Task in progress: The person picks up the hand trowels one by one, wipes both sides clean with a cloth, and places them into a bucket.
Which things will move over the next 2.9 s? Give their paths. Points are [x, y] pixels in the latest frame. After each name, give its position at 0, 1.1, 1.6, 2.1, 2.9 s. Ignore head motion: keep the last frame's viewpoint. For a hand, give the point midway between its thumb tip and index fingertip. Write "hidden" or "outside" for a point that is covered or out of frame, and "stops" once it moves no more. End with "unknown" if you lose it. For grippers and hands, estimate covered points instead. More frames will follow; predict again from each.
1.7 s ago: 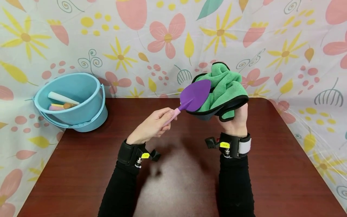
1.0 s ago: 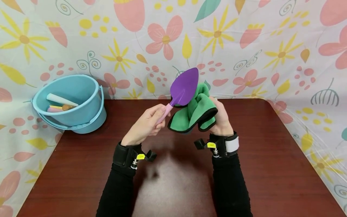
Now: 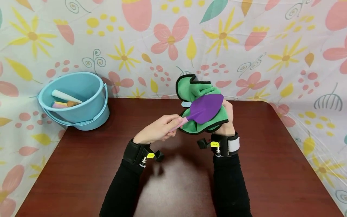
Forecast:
purple trowel with pink handle: [197, 113] [178, 95] [177, 93] [191, 104] [187, 109]
green cloth with black trim: hidden [197, 111] [195, 108] [201, 107] [216, 104]
left hand: [186, 125] [174, 110] [174, 109] [185, 119] [181, 122]

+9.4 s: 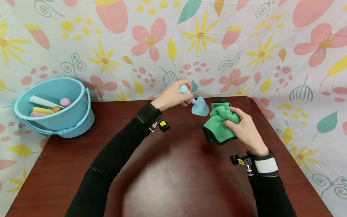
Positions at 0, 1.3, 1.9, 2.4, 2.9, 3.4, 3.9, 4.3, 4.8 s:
light blue trowel: [195, 102] [172, 113] [172, 114] [171, 111] [173, 115] [172, 113] [170, 114] [171, 113] [170, 109]
green cloth with black trim: [220, 122] [186, 110] [189, 109] [195, 110] [195, 113] [192, 110] [184, 104] [193, 104] [193, 105]
left hand: [197, 95] [172, 115] [168, 116] [164, 114] [166, 119] [168, 118] [170, 117] [168, 117] [167, 114]
right hand: [231, 113] [192, 108] [196, 106] [205, 103] [203, 105] [200, 104] [188, 107] [198, 104] [198, 106]

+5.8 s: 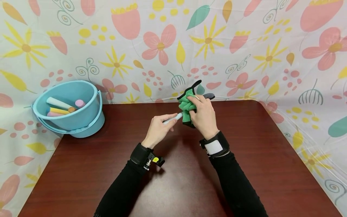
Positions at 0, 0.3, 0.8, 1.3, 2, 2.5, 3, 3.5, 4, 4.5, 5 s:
light blue trowel: [179, 116] [182, 114] [180, 111] [177, 117] [180, 115] [176, 110] [180, 101] [176, 107] [172, 108] [162, 101] [164, 97]
green cloth with black trim: [190, 105] [199, 103] [195, 104] [188, 106] [190, 101] [206, 97] [184, 107] [172, 111] [183, 105] [188, 103] [172, 112]
left hand: [182, 117] [180, 118] [179, 115] [183, 117] [180, 120] [172, 115] [173, 108] [170, 112] [166, 113] [156, 107] [156, 104]
right hand: [195, 103] [203, 100] [201, 105] [192, 107] [196, 99] [214, 91] [198, 94] [190, 103] [201, 98] [206, 99] [187, 99]

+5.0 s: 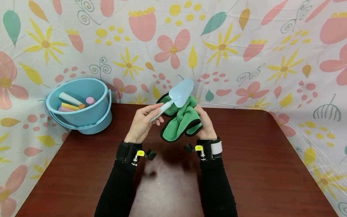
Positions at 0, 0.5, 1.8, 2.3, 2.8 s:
light blue trowel: [174, 100] [183, 116] [177, 103] [178, 110] [144, 94]
green cloth with black trim: [181, 116] [186, 116] [180, 120] [195, 114] [210, 109]
left hand: [166, 107] [173, 118] [170, 110] [171, 115] [138, 95]
right hand: [197, 104] [209, 109] [196, 107] unknown

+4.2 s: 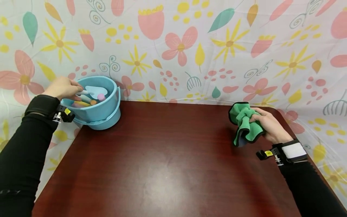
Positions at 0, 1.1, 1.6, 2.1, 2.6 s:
green cloth with black trim: [245, 123] [237, 136] [234, 138] stops
left hand: [87, 88] [103, 97] unknown
right hand: [252, 113] [241, 126] [237, 130] [235, 130] [238, 126]

